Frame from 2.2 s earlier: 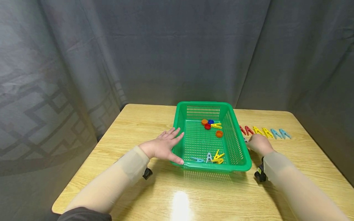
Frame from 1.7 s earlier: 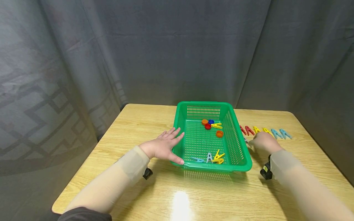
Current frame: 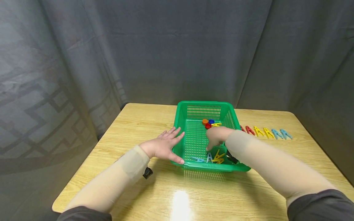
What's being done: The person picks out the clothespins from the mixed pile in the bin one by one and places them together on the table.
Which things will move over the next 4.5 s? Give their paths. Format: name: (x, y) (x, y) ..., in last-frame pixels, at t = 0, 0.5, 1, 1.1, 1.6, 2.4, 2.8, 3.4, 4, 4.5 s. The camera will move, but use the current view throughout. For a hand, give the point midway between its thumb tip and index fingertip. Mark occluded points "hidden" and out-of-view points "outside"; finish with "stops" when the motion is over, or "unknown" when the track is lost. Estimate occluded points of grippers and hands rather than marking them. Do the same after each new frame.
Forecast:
pale grey-blue clothespin: (209, 157) (210, 157) (204, 153) (203, 152) (198, 148) (199, 147) (199, 148) (197, 146) (197, 146) (197, 137)

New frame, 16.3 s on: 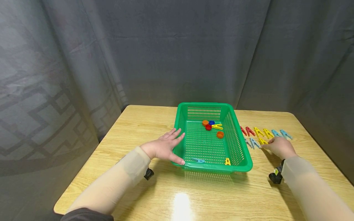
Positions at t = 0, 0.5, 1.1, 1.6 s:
right hand: (270, 149) (271, 149) (273, 140) (258, 121)

